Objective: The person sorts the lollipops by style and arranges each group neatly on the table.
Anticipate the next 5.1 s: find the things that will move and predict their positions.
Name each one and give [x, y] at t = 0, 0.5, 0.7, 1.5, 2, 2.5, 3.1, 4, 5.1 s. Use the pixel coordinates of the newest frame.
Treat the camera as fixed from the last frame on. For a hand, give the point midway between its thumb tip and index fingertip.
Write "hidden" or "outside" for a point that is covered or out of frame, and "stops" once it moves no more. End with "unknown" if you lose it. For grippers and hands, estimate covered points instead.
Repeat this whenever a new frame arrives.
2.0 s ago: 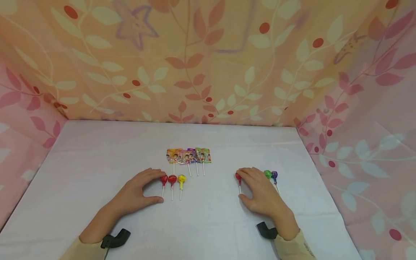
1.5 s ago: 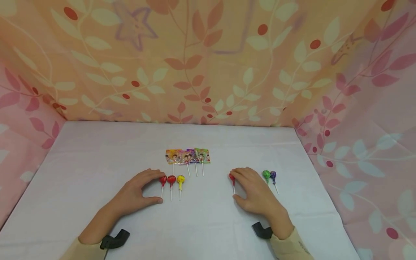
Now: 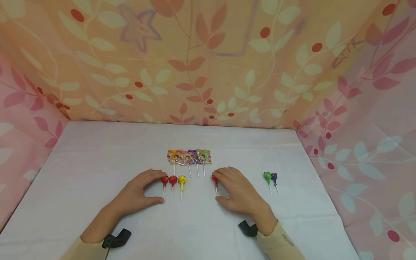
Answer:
red round lollipop: [215, 181] [209, 182] [206, 181] [195, 183] [190, 183] stops
right hand: [214, 186] [208, 187] [205, 188] [193, 189] [188, 189] [188, 189] [188, 188] [197, 188] [216, 185]

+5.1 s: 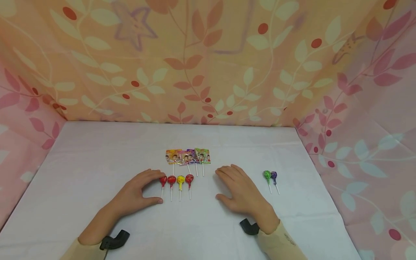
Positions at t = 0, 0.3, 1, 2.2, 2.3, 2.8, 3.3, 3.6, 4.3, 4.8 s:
right hand: [215, 185] [222, 183] [238, 179] [257, 178] [259, 178] [266, 180] [269, 182] [269, 182] [267, 181] [266, 180]

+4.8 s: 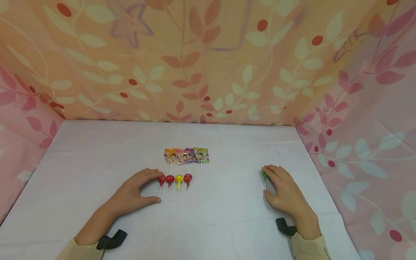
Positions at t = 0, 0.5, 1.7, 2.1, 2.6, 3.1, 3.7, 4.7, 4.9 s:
green round lollipop: [265, 176] [259, 175] [247, 172] [241, 171] [231, 173] [221, 176] [206, 179] [197, 182] [197, 182]
right hand: [265, 180] [260, 180] [247, 177] [241, 176] [230, 178] [220, 181] [204, 185] [195, 188] [195, 188]

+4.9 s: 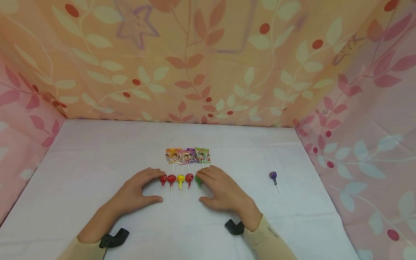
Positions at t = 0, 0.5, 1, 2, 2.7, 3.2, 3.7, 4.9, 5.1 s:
right hand: [196, 188] [197, 188] [199, 186] [213, 183] [234, 178] [245, 178] [255, 179] [275, 183] [276, 182]

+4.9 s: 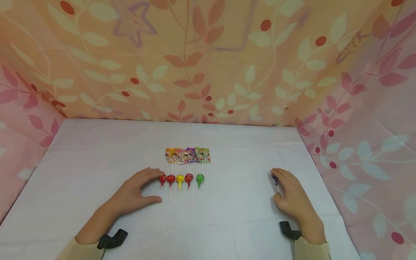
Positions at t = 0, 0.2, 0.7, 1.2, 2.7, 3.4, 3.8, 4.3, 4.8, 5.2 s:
purple round lollipop: [274, 178] [273, 178] [273, 178] [274, 179] [264, 175] [254, 172] [246, 171] [238, 172] [228, 174] [222, 175]
right hand: [276, 183] [277, 183] [269, 182] [271, 183] [261, 180] [251, 178] [243, 178] [234, 178] [225, 180] [218, 181]

